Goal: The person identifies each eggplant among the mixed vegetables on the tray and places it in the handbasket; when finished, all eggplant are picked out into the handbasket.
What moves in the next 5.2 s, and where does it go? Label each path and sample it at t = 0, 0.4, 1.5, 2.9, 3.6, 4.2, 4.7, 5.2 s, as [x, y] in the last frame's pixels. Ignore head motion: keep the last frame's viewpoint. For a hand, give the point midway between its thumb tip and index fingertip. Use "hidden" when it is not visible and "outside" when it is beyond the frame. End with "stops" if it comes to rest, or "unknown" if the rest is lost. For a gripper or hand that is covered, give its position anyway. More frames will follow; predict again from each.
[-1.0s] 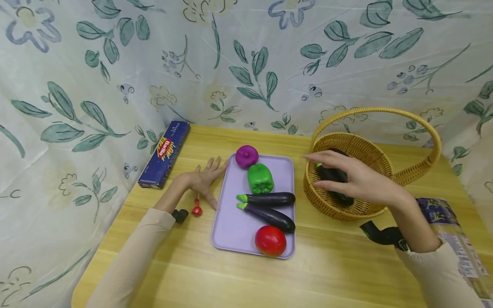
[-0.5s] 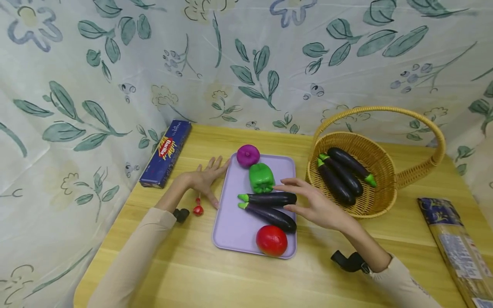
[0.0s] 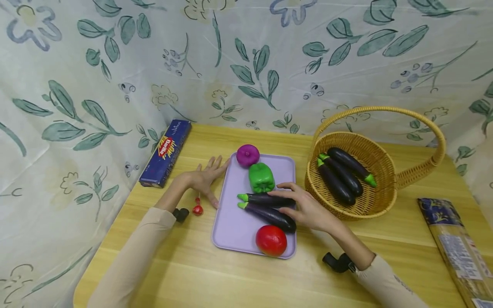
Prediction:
dark purple eggplant: [270, 199] [269, 200] [269, 200] [319, 172] [352, 169] [351, 165] [346, 168] [357, 169]
right hand: [278, 203] [278, 203] [277, 203] [333, 177] [363, 170] [356, 162] [350, 166] [361, 167]

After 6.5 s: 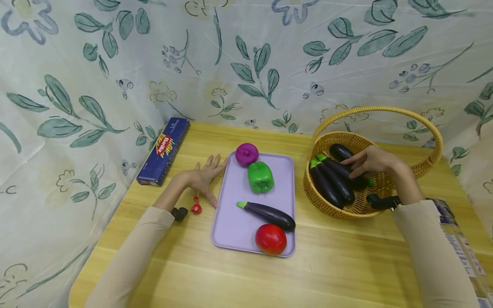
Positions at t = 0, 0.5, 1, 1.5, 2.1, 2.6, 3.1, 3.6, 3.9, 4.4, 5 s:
dark purple eggplant: [270, 215] [270, 215] [270, 215] [270, 215] [270, 215] [270, 214] [270, 214] [269, 214] [272, 211] [286, 200] [325, 172]
right hand: [350, 170] [348, 167] [345, 166] [313, 193] [275, 212] [273, 213] [272, 214] [272, 214] [274, 211] [292, 199] [336, 173]

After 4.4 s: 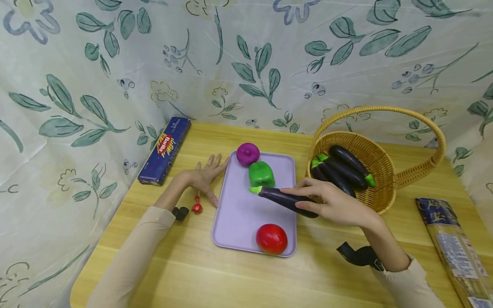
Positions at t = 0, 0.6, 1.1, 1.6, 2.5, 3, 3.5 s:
dark purple eggplant: [287, 200] [327, 173] [352, 171] [361, 161] [356, 169] stops
right hand: [293, 199] [337, 174] [359, 167] [366, 155] [359, 164] stops

